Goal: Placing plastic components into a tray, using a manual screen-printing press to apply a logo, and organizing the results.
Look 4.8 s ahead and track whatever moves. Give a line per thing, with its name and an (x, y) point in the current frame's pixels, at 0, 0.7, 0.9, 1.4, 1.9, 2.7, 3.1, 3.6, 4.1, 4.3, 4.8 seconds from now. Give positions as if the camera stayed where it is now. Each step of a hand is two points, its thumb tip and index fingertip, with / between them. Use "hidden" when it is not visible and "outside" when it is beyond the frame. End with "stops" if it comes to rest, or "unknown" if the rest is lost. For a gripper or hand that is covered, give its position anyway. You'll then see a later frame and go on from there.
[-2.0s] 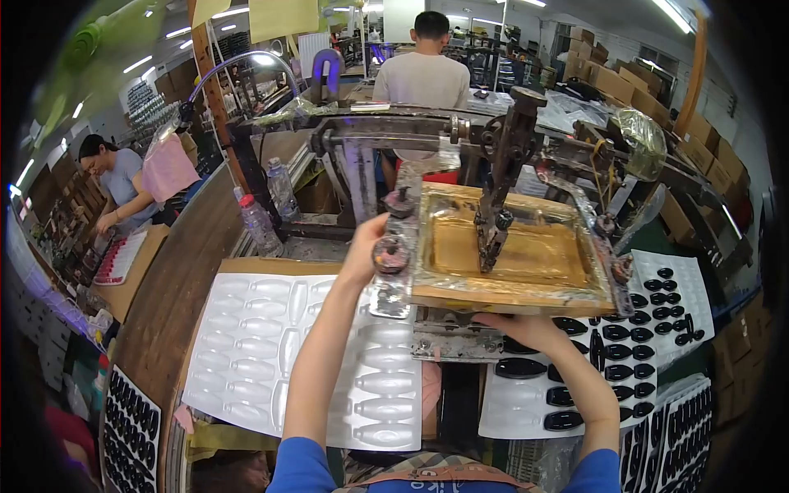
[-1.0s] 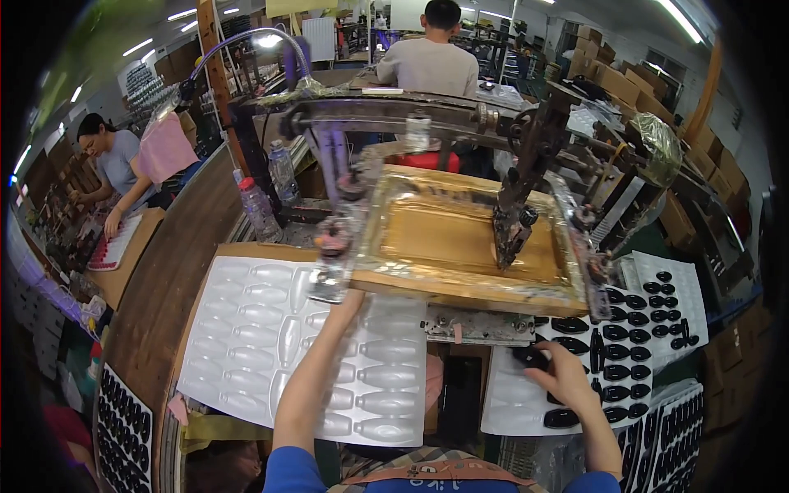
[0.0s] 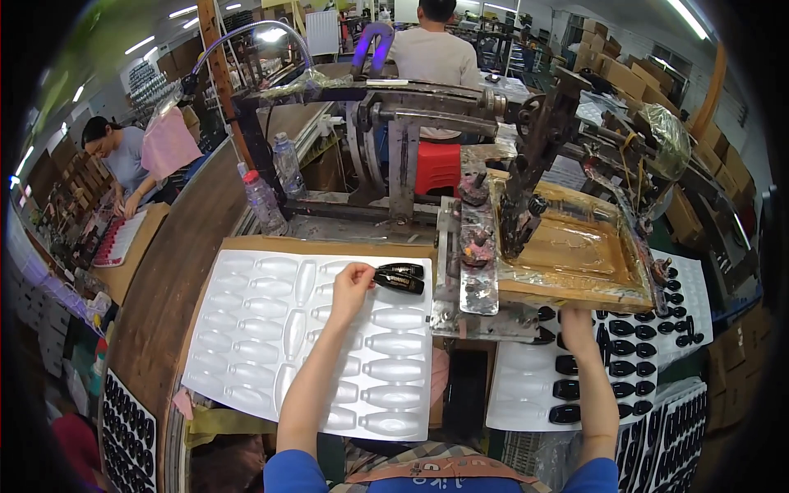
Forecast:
glossy black plastic bottle: hidden hidden hidden (386, 301) (401, 316) stops
glossy black plastic bottle: hidden (570, 321) hidden hidden hidden (387, 283) (390, 342) (403, 344) stops
glossy black plastic bottle: (540, 334) (540, 334) (541, 329) (543, 321) (544, 317) hidden hidden hidden hidden (377, 328) (395, 357)
left hand: (370, 270)/(371, 270) (406, 259)/(400, 243) (402, 244)/(399, 228) (357, 281)/(357, 284) (373, 304)/(362, 313) (348, 255)/(351, 254) (368, 323)/(365, 333) (381, 297)/(376, 296) (411, 233)/(417, 226) (340, 308)/(343, 303) (365, 371)/(358, 359)
right hand: (545, 303)/(545, 291) (563, 333)/(575, 297) (538, 313)/(550, 279) (537, 300)/(536, 283) (536, 324)/(543, 298) (484, 313)/(493, 283) (538, 307)/(535, 299) (552, 311)/(558, 283) (495, 306)/(503, 283) (495, 316)/(500, 291) (563, 322)/(562, 304)

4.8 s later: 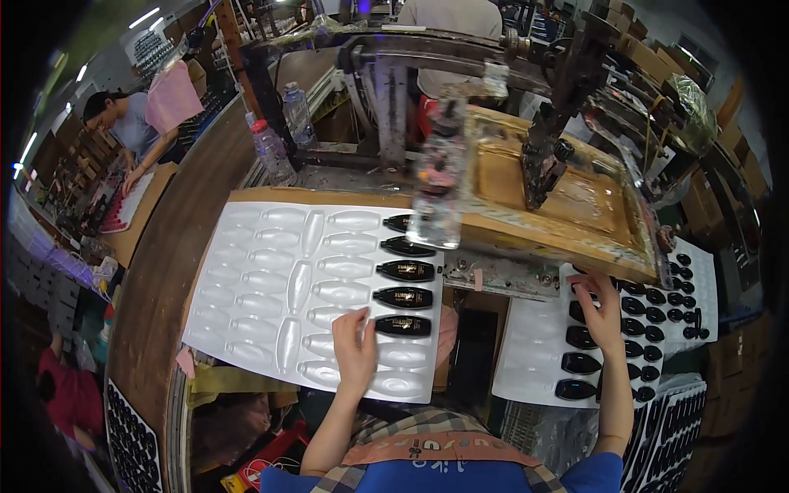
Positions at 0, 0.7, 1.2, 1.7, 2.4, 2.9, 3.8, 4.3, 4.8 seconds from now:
glossy black plastic bottle: hidden hidden hidden (445, 252) (459, 389) (458, 410) (458, 413) (461, 418) (461, 421)
left hand: (371, 327)/(365, 314) (386, 383)/(363, 326) (446, 223)/(451, 206) (389, 209)/(381, 192) (398, 396)/(377, 375) (404, 424)/(386, 396) (402, 415)/(392, 391) (408, 429)/(394, 405) (411, 437)/(400, 419)
right hand: (581, 290)/(581, 270) (564, 246)/(568, 225) (567, 266)/(573, 243) (497, 268)/(503, 237) (492, 409)/(510, 372) (486, 422)/(506, 393) (486, 433)/(510, 400) stops

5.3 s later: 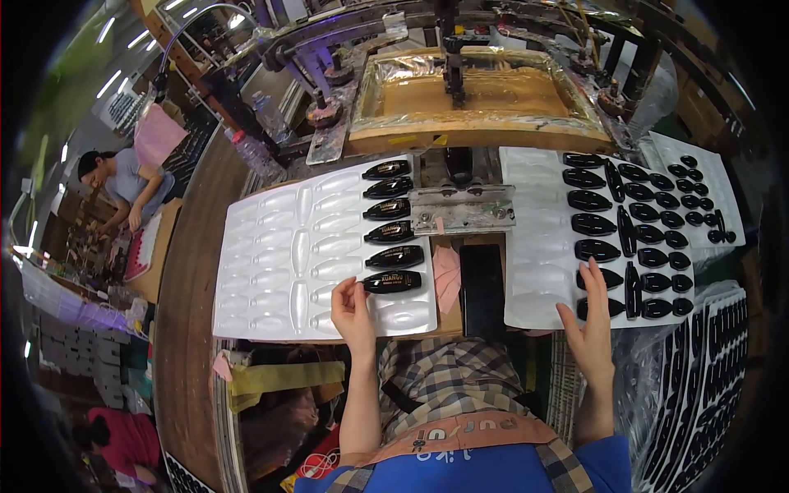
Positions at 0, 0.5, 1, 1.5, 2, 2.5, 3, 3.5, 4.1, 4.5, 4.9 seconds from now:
glossy black plastic bottle: (459, 164) (459, 164) (375, 169) (329, 175) (338, 186) (336, 184) (334, 181) stops
glossy black plastic bottle: (604, 308) (591, 309) (571, 206) hidden hidden hidden hidden (339, 202) stops
glossy black plastic bottle: (604, 279) (604, 279) (604, 279) (604, 279) (588, 276) (621, 223) hidden hidden hidden (347, 163) (334, 216)
glossy black plastic bottle: (597, 250) (597, 250) (597, 250) (597, 250) (597, 250) (597, 250) (590, 248) (584, 246) (573, 188) hidden hidden
left hand: (360, 289)/(358, 281) (358, 280)/(356, 271) (403, 136)/(403, 121) (306, 169)/(309, 166) (318, 182)/(316, 193) (345, 159)/(340, 165) (338, 139)/(343, 138) (314, 198)/(315, 205) (389, 127)/(382, 116) (324, 157)/(328, 156) (312, 214)/(313, 219)
right hand: (567, 309)/(584, 270) (602, 324)/(606, 293) (558, 213)/(565, 164) (473, 201)/(480, 172) (590, 272)/(598, 247) (610, 243)/(623, 214) (467, 194)/(470, 166) (581, 252)/(590, 223) (563, 202)/(567, 159) (474, 193)/(480, 168) (574, 224)/(584, 198)

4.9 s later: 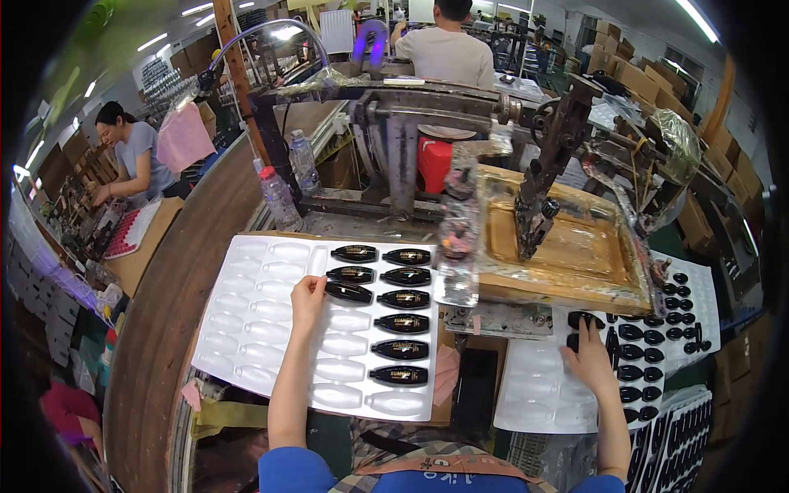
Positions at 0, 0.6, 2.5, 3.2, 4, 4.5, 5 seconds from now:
glossy black plastic bottle: (576, 343) (585, 322) (383, 291) (338, 345) stops
glossy black plastic bottle: (584, 320) hidden hidden (589, 319) (601, 336) hidden hidden
left hand: (324, 280)/(323, 284) (418, 255)/(419, 236) (357, 263)/(359, 261) (312, 328)/(301, 332) (496, 89)/(498, 106) (495, 93)/(499, 114) (471, 405)/(499, 388)
right hand: (569, 343)/(584, 320) (575, 335)/(589, 299) (501, 308)/(506, 287) (592, 324)/(601, 300) (593, 354)/(608, 322) (516, 304)/(525, 265) (550, 298)/(552, 281)

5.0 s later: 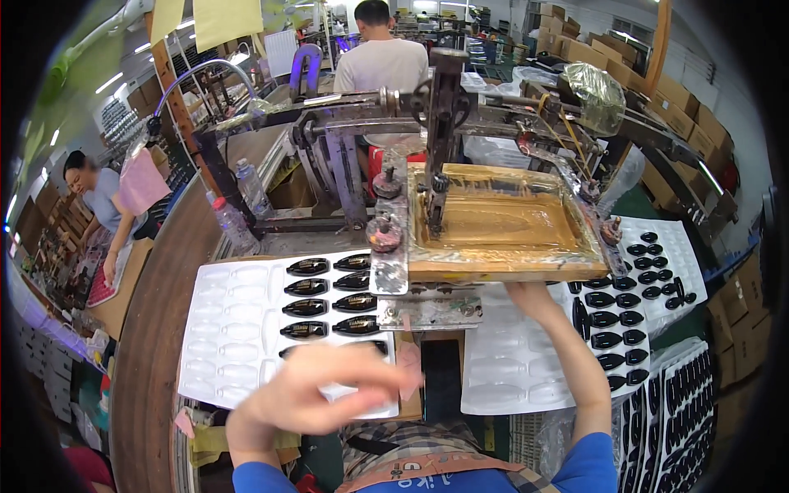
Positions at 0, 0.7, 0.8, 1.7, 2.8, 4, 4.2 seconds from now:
glossy black plastic bottle: (543, 281) (545, 272) (530, 272) hidden hidden hidden (269, 390)
left hand: (380, 384)/(407, 367) (354, 278)/(358, 262) (377, 264)/(379, 249) (325, 395)/(327, 395) (387, 242)/(388, 231) (273, 364)/(267, 370) (304, 318)/(298, 311)
right hand: (497, 278)/(498, 261) (539, 292)/(547, 265) (526, 295)/(532, 259) (536, 271)/(539, 256) (502, 292)/(506, 276) (575, 270)/(582, 255) (570, 263)/(577, 246)

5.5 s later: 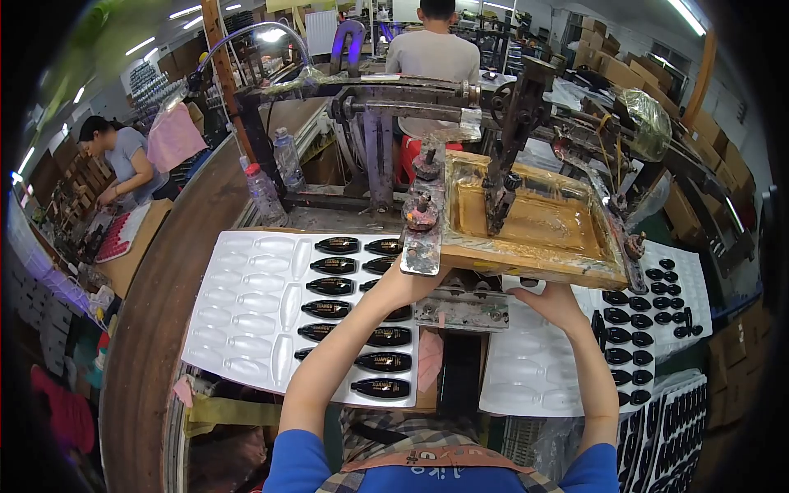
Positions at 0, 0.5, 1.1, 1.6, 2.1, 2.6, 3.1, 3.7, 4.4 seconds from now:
glossy black plastic bottle: hidden hidden (478, 285) (338, 280) (412, 354) (441, 385) (393, 392) (321, 384) (336, 385)
glossy black plastic bottle: (530, 283) (522, 282) (511, 287) hidden hidden hidden (468, 270) (468, 270) hidden
glossy black plastic bottle: (598, 329) (598, 329) (598, 329) (598, 329) (598, 329) (598, 329) (598, 329) (597, 326) (537, 290)
left hand: (452, 265)/(451, 250) (453, 263)/(453, 246) (488, 309)/(468, 249) (293, 289)/(339, 257) (363, 350)/(439, 343) (393, 387)/(397, 366) (344, 389)/(345, 380) (293, 381)/(289, 377) (422, 225)/(427, 212)
right hand: (514, 293)/(525, 267) (513, 287)/(521, 266) (498, 304)/(514, 263) (469, 288)/(474, 264) (476, 390)/(476, 352) (484, 401)/(486, 373) (514, 382)/(523, 347) (597, 334)/(607, 317) (534, 297)/(538, 274)

